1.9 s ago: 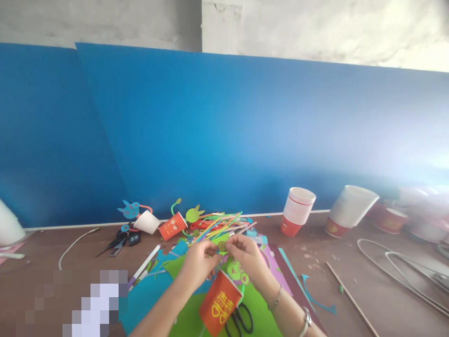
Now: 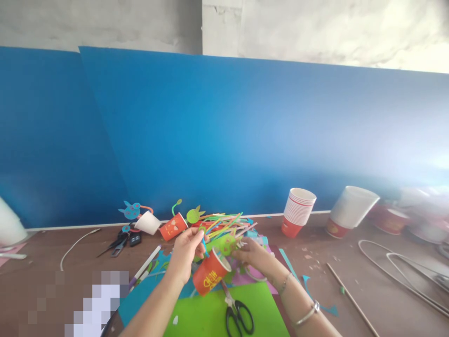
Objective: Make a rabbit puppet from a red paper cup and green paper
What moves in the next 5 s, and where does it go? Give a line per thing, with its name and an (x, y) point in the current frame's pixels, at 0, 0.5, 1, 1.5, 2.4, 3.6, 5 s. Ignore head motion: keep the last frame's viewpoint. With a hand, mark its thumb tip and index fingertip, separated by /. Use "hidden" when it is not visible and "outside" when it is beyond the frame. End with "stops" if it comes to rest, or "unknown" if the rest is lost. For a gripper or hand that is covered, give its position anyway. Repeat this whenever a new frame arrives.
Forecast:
red paper cup puppet with green rabbit face: (212, 271) (220, 269) (226, 276) (227, 276) (210, 242) (210, 242) (207, 237)
black-handled scissors: (236, 310) (236, 310) (236, 310) (236, 310) (236, 310) (230, 278) (234, 290)
left hand: (207, 230)/(206, 238) (213, 235)/(208, 240) (214, 239)/(209, 241) (213, 242)/(211, 246) (215, 234)/(212, 224) (212, 235)/(213, 221) (204, 226)/(205, 222)
right hand: (232, 253)/(234, 244) (228, 242)/(228, 248) (231, 240)/(236, 248) (231, 240)/(236, 251) (235, 283)/(238, 281) (238, 289)/(231, 280) (244, 308)/(238, 280)

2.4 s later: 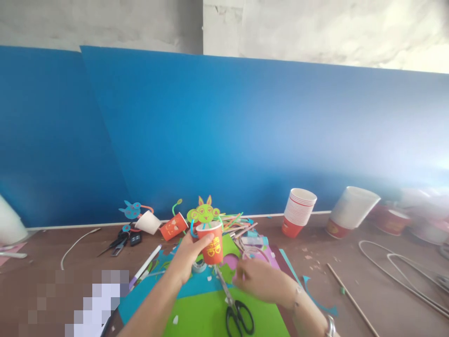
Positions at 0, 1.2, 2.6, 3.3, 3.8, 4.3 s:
black-handled scissors: (234, 307) (231, 278) (234, 290) (231, 307) stops
left hand: (215, 234)/(212, 224) (212, 235)/(213, 221) (204, 226)/(205, 222) (206, 226)/(206, 217) (216, 233)/(215, 224) (218, 239)/(209, 223)
right hand: (235, 282)/(238, 281) (238, 289)/(231, 280) (244, 307)/(239, 280) (209, 262)/(212, 273) (212, 257)/(211, 266) (211, 265)/(210, 264)

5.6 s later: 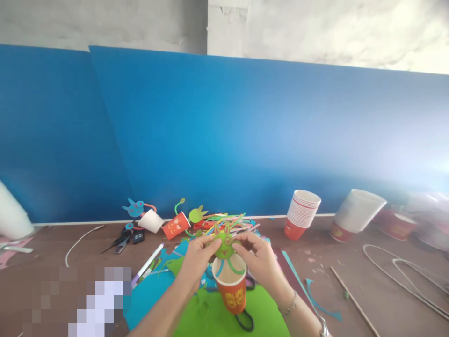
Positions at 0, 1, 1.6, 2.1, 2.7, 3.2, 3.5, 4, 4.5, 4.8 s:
red paper cup puppet with green rabbit face: (232, 284) (235, 271) (218, 237) (213, 235) (218, 237) (218, 238) (216, 237) (220, 239) (220, 238) (226, 244)
left hand: (225, 239)/(228, 241) (228, 244)/(222, 225) (223, 238)/(221, 221) (218, 234)/(217, 221) (223, 240)/(221, 222) (223, 240)/(220, 224) (221, 239)/(218, 223) (227, 244)/(222, 225) (227, 245)/(217, 216) (234, 254)/(225, 218)
right hand: (234, 244)/(232, 242) (240, 237)/(242, 228) (236, 248)/(230, 247) (214, 265)/(214, 272) (217, 255)/(214, 261) (214, 264)/(211, 263) (212, 266)/(213, 276) (215, 261)/(213, 265) (230, 248)/(223, 238) (231, 250)/(226, 228)

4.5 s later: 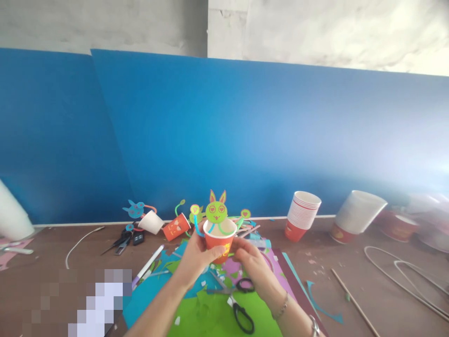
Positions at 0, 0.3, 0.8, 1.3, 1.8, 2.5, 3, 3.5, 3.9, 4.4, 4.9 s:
red paper cup puppet with green rabbit face: (220, 240) (226, 246) (228, 254) (224, 257) (225, 249) (227, 257) (228, 258) (230, 262) (229, 257) (225, 251) (167, 215)
left hand: (227, 246)/(217, 217) (234, 256)/(225, 220) (220, 236)/(226, 229) (221, 237)/(222, 231) (228, 246)/(222, 220) (233, 256)/(228, 230) (232, 252)/(223, 223) (235, 256)/(227, 224) (232, 254)/(221, 221) (227, 249)/(218, 220) (168, 209)/(160, 205)
right hand: (230, 249)/(223, 239) (231, 251)/(226, 229) (227, 252)/(222, 239) (222, 258)/(219, 244) (231, 245)/(223, 235) (246, 244)/(246, 256) (249, 238)/(251, 251) (251, 243)/(241, 245) (250, 236)/(250, 247) (245, 235)/(241, 232) (242, 243)/(236, 237)

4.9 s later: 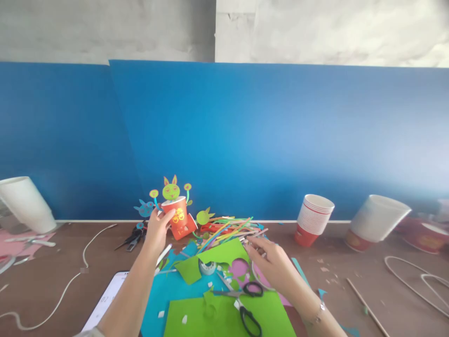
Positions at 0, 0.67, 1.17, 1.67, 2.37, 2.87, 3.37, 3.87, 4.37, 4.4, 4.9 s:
red paper cup puppet with green rabbit face: (175, 215) (165, 215) (163, 223) (161, 232) stops
black-handled scissors: (241, 296) (241, 296) (241, 296) (241, 296) (241, 296) (245, 293) (249, 290) (248, 288) (248, 284) stops
green paper piece with cut-outs: (214, 256) (214, 256) (214, 256) (214, 256) (214, 256) (227, 251) (222, 236) (226, 273) (190, 307) (191, 304) (188, 311)
right hand: (249, 245)/(243, 239) (248, 251)/(241, 245) (247, 252)/(240, 247) (247, 252)/(241, 248) (263, 251)/(255, 252) unknown

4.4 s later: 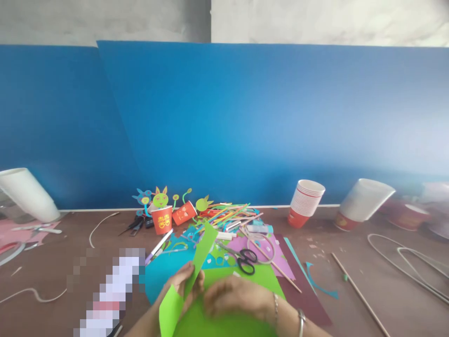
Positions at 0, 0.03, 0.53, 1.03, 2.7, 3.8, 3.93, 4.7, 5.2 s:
green paper piece with cut-outs: (191, 273) (192, 272) (190, 275) (201, 284) hidden (189, 298) (188, 297) (188, 293) (184, 289)
clear tape roll: (207, 245) (207, 245) (207, 245) (207, 245) (207, 245) (207, 245) (207, 245) (223, 277) (225, 285)
left hand: (198, 264)/(197, 265) (199, 264)/(198, 265) (195, 264)/(200, 263) (193, 282)/(189, 286) unknown
right hand: (217, 312)/(208, 303) (219, 291)/(213, 283) (226, 279)/(223, 275) (231, 270)/(233, 270) (238, 251)/(233, 247) (236, 250)/(228, 247) (233, 250)/(226, 247) (232, 287)/(217, 255) (239, 300)/(221, 260)

